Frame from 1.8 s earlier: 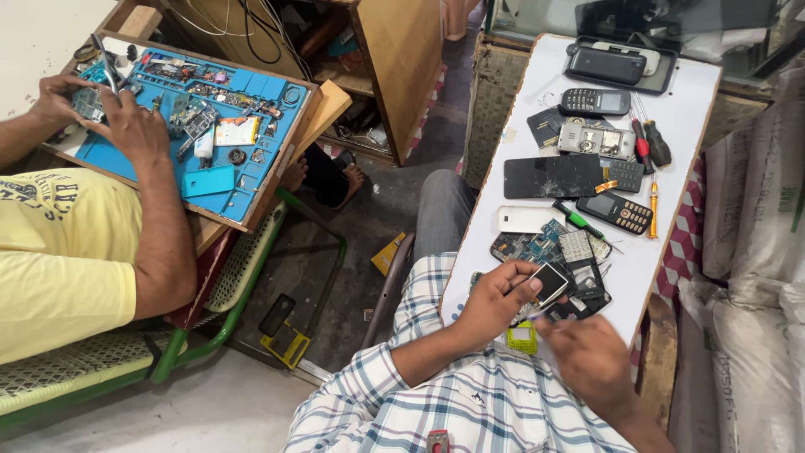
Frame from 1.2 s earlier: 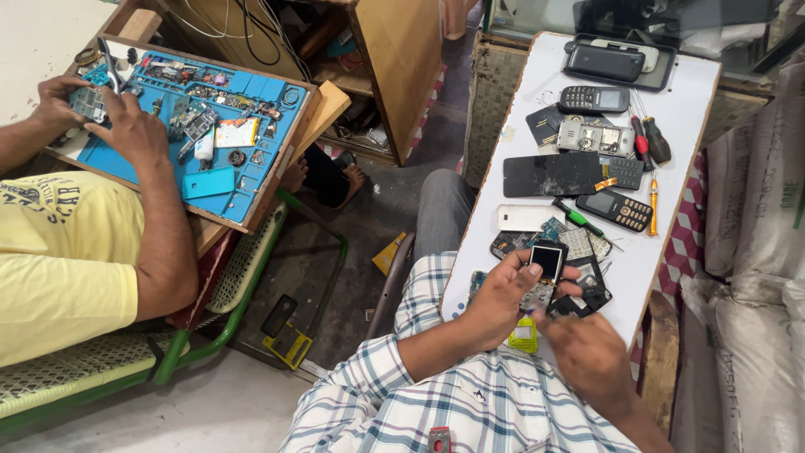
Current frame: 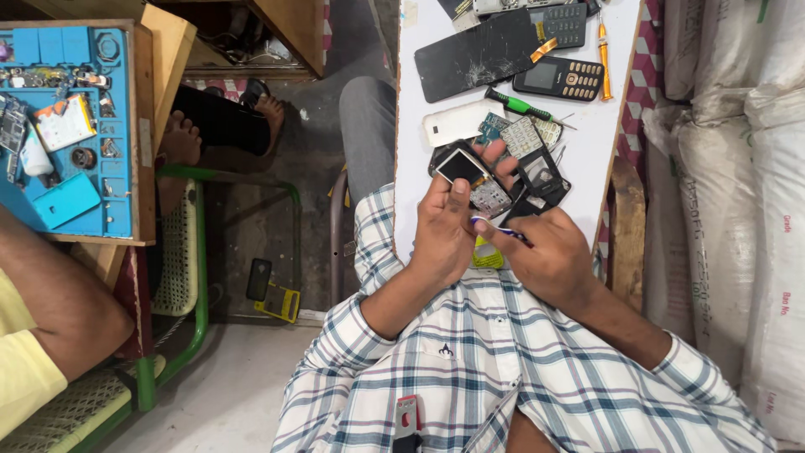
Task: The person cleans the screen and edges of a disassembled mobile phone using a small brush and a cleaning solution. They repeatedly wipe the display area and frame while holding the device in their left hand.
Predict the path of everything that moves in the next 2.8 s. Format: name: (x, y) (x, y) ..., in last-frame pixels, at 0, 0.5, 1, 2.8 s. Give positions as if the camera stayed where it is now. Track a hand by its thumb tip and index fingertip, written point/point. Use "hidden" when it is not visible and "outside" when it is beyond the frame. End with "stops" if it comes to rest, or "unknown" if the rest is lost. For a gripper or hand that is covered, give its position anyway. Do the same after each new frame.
disassembled black keypad phone with silver-edged screen: (474, 181) (488, 190) (490, 201) hidden
small toothbrush with purple and pink handle: (507, 233) (506, 227) (551, 233) outside
left hand: (459, 178)/(478, 149) (486, 183)/(509, 165) (491, 191)/(511, 180) unknown
right hand: (506, 231)/(495, 222) (522, 231)/(495, 212) (535, 232)/(541, 202) (778, 28)/outside

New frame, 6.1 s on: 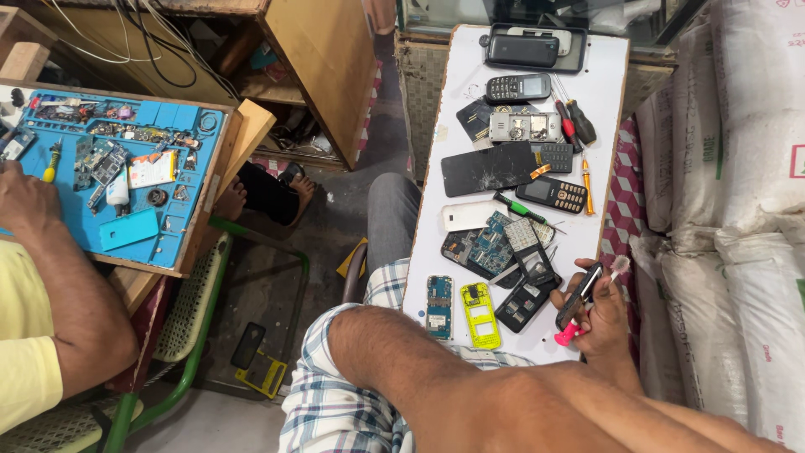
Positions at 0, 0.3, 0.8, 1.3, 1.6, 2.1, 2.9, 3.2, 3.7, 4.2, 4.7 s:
disassembled black keypad phone with silver-edged screen: (579, 296) (578, 295) (575, 295) (556, 303) (521, 304) (505, 306) (460, 258) (446, 259) (497, 284) (505, 291) (504, 301)
small toothbrush with purple and pink handle: (594, 299) (594, 300) (590, 300) (585, 306) (552, 308) (537, 292) (525, 260) (471, 251) (514, 292) (527, 296) (515, 307)
right hand: (612, 280)/(578, 265) (611, 280)/(578, 265) (608, 279)/(576, 265) (579, 283)/(562, 272) (529, 292)/(523, 277) (512, 288)/(518, 255) (516, 275)/(528, 230) (483, 264)/(457, 232) (526, 298)/(513, 279) (527, 311)/(521, 299) (518, 320)/(509, 297)

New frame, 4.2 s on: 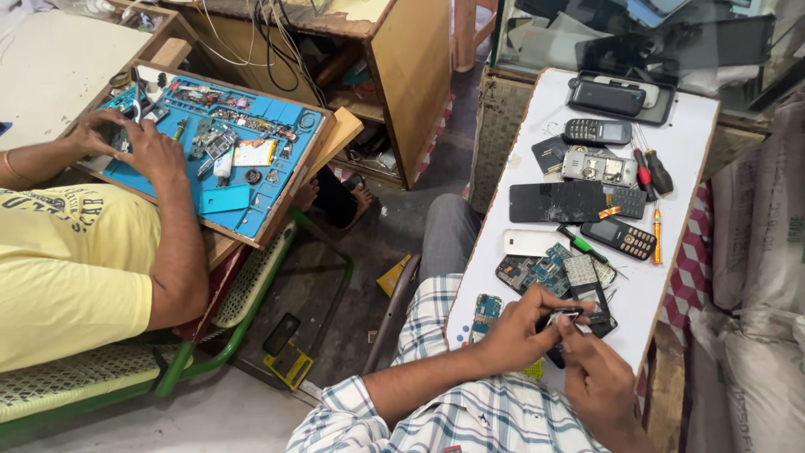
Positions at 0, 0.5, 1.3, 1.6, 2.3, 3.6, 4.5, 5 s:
disassembled black keypad phone with silver-edged screen: (557, 320) (553, 330) (553, 330) (551, 326) (553, 331) (553, 334) (560, 332) (575, 340)
small toothbrush with purple and pink handle: (579, 330) (565, 338) (576, 333) (572, 331) (572, 342) (576, 342) (608, 361) (658, 363)
left hand: (565, 324)/(557, 306) (561, 333)/(547, 321) (560, 335)/(544, 320) (558, 333)/(545, 318) (561, 335)/(547, 321) (560, 340)/(551, 320) (569, 331)/(567, 305) (560, 339)/(567, 311)
right hand: (576, 345)/(572, 331) (564, 352)/(560, 327) (569, 352)/(568, 332) (570, 352)/(569, 330) (567, 353)/(564, 332) (570, 353)/(570, 334) (568, 354)/(582, 326) (610, 341)/(615, 328)

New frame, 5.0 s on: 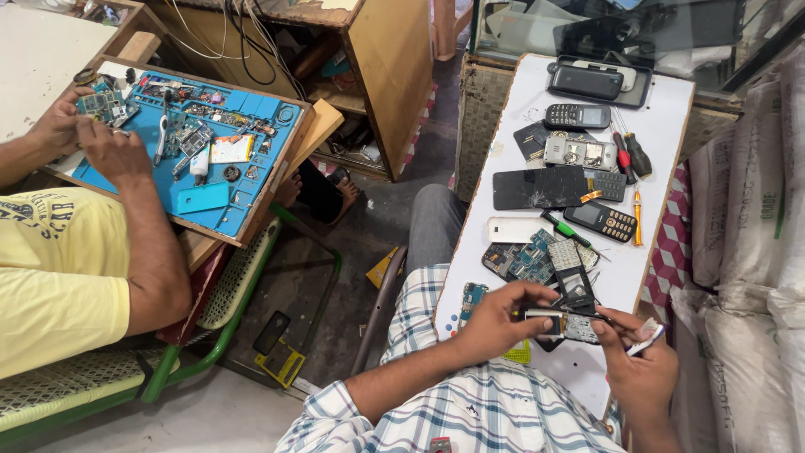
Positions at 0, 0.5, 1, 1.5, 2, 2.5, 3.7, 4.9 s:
disassembled black keypad phone with silver-edged screen: (562, 326) (554, 332) (550, 312) (554, 314) (553, 314) (554, 314) (559, 317) (560, 315)
small toothbrush with purple and pink handle: (643, 344) (620, 331) (584, 321) (558, 322) (560, 320) (566, 324) (565, 322) (563, 317)
left hand: (548, 325)/(554, 298) (555, 330)/(569, 321) (543, 303)/(556, 296) (547, 308)/(561, 299) (547, 308)/(561, 299) (548, 309)/(563, 298) (554, 318)/(568, 300) (549, 312)/(566, 296)
right hand: (597, 325)/(601, 312) (597, 323)/(598, 305) (580, 335)/(592, 296) (563, 338)/(563, 304) (565, 335)/(566, 299) (576, 340)/(573, 302) stops

